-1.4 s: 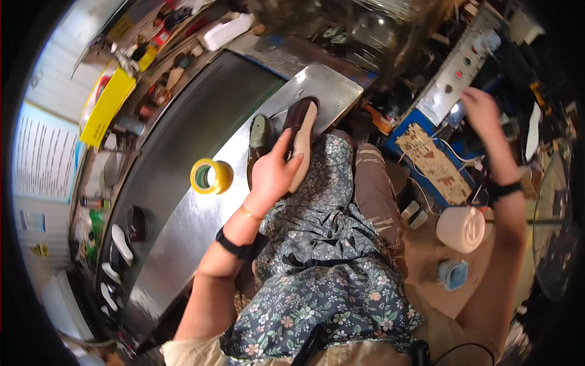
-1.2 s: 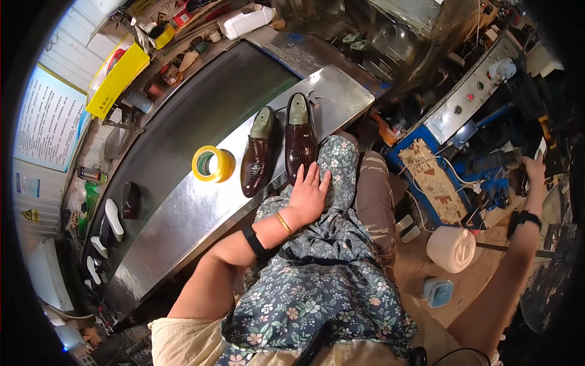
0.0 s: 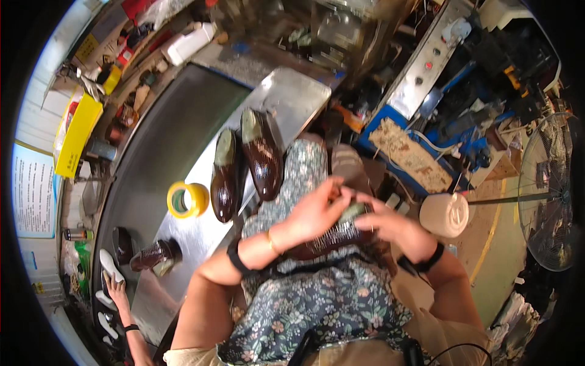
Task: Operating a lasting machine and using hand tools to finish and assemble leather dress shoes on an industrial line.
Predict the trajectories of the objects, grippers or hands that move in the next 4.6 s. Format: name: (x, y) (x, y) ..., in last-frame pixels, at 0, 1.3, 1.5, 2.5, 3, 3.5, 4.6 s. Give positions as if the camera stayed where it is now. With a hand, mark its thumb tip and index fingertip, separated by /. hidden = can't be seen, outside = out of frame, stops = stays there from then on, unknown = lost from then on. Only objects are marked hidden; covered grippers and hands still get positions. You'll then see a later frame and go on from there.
dark brown leather shoe on last: (334, 234) (310, 50) stops
dark brown leather shoe on last: (261, 154) (526, 110) (519, 104) (510, 102) (511, 99) (511, 99) (522, 88)
dark brown leather shoe on last: (226, 175) (226, 175) (226, 175) (224, 161) (261, 176) (310, 195) (238, 157)
left hand: (340, 200)/(336, 182) (268, 201)/(265, 188) (260, 201)/(257, 190) (230, 182)/(210, 167) (232, 171)/(265, 163) (276, 148)/(298, 150) (266, 211)/(257, 189)
right hand: (357, 221)/(344, 197) (506, 127)/(519, 111) (509, 121)/(515, 107) (504, 104)/(512, 92) (395, 119)/(390, 93) (303, 170)/(300, 151) (509, 96)/(526, 89)

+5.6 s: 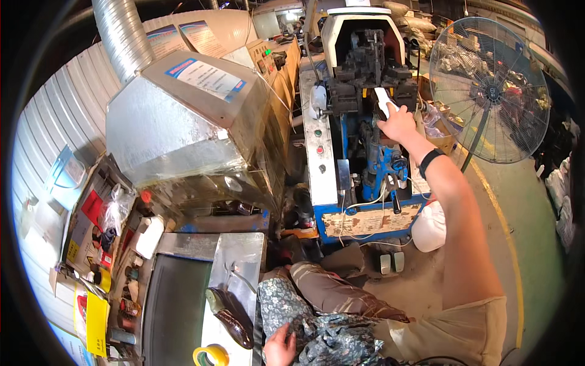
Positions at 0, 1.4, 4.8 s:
dark brown leather shoe on last: (382, 104) (218, 241) (216, 221)
left hand: (293, 335)/(289, 328) (242, 328)/(219, 327) outside
right hand: (382, 122)/(391, 103) (223, 239)/(219, 230) (330, 297)/(324, 293)

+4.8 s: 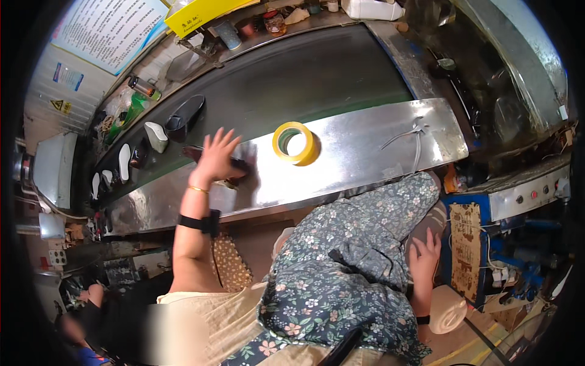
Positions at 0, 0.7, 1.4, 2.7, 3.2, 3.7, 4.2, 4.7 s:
dark brown leather shoe on last: (222, 167) (227, 185) (413, 263) (392, 223) (388, 216) (382, 227) (386, 209) (338, 150)
left hand: (239, 175)/(238, 138) (229, 212)/(228, 199) (436, 196)/(439, 208) (387, 182)/(390, 189) (379, 201)/(377, 188) (406, 169)/(394, 175) (388, 225)/(380, 192) (342, 208)/(346, 183)
right hand: (415, 247)/(417, 240) (429, 223)/(429, 216) (431, 223)/(439, 212) (408, 210)/(412, 199) (404, 214)/(417, 201) (417, 172)/(414, 179) (429, 166)/(418, 154) unknown

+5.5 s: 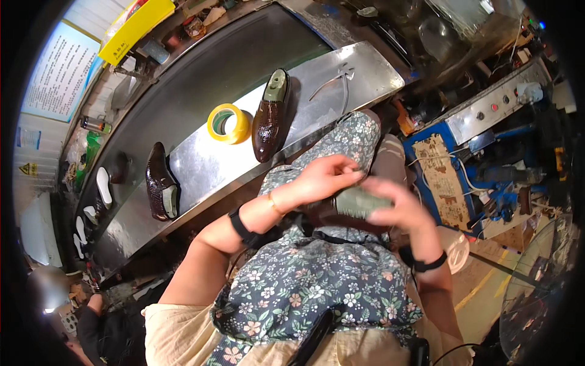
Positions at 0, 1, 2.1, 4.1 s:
dark brown leather shoe on last: (271, 115) (287, 107) (322, 205) (350, 219)
metal lasting pliers: (339, 82) (337, 90) (396, 223) (402, 220)
left hand: (354, 171)/(346, 155) (301, 115)/(267, 94) (336, 214)/(347, 199) (374, 214)/(378, 200)
right hand: (381, 218)/(372, 185) (324, 92)/(341, 82) (387, 246)/(385, 240) (400, 232)/(398, 241)

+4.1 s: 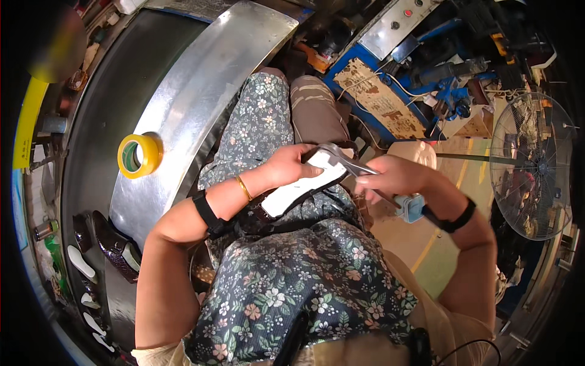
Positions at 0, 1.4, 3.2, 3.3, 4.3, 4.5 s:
dark brown leather shoe on last: (297, 188) (310, 178) (310, 175) (309, 176) (311, 173) (315, 172)
metal lasting pliers: (352, 167) (352, 163) (349, 179) (349, 178) (348, 177) (363, 191)
left hand: (320, 171)/(319, 153) (324, 164)/(319, 143) (310, 163)/(305, 149) (311, 164)/(306, 150) (331, 167)/(328, 152) (322, 164)/(321, 145)
right hand: (356, 181)/(359, 189) (360, 182)/(361, 194) (356, 198)/(361, 199) (357, 202)/(359, 203) (362, 187)/(367, 178) (371, 209)/(376, 201)

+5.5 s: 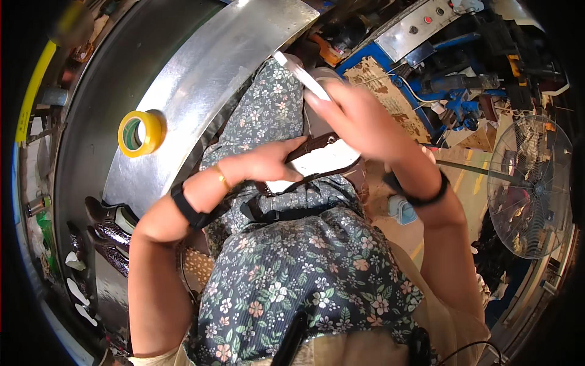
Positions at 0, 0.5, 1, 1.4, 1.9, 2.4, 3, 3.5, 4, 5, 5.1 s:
dark brown leather shoe on last: (313, 165) (310, 159) (272, 98) (305, 107) (470, 86) (535, 101) (536, 108) (547, 91) (546, 108) stops
dark brown leather shoe on last: (110, 251) (110, 251) (110, 251) (110, 251) hidden hidden hidden hidden (99, 242) (304, 160) (306, 161)
metal lasting pliers: (302, 77) (226, 60) stops
left hand: (300, 179)/(306, 141) (279, 198)/(272, 153) (206, 38)/(216, 49) (296, 178)/(320, 157) (305, 162)/(319, 126) (256, 155)/(259, 136) (347, 211)/(374, 211) (386, 167)/(425, 153) (98, 206)/(96, 214) (291, 75)/(316, 86) (298, 79)/(322, 87)
right hand: (313, 100)/(328, 108) (268, 88)/(275, 88) (327, 136)/(310, 88) (339, 105)/(301, 102) (445, 115)/(439, 88) (507, 103)/(518, 99) (492, 94)/(508, 91) (495, 62)/(508, 57) (474, 58)/(476, 49) (322, 143)/(319, 110) (325, 149)/(319, 117)

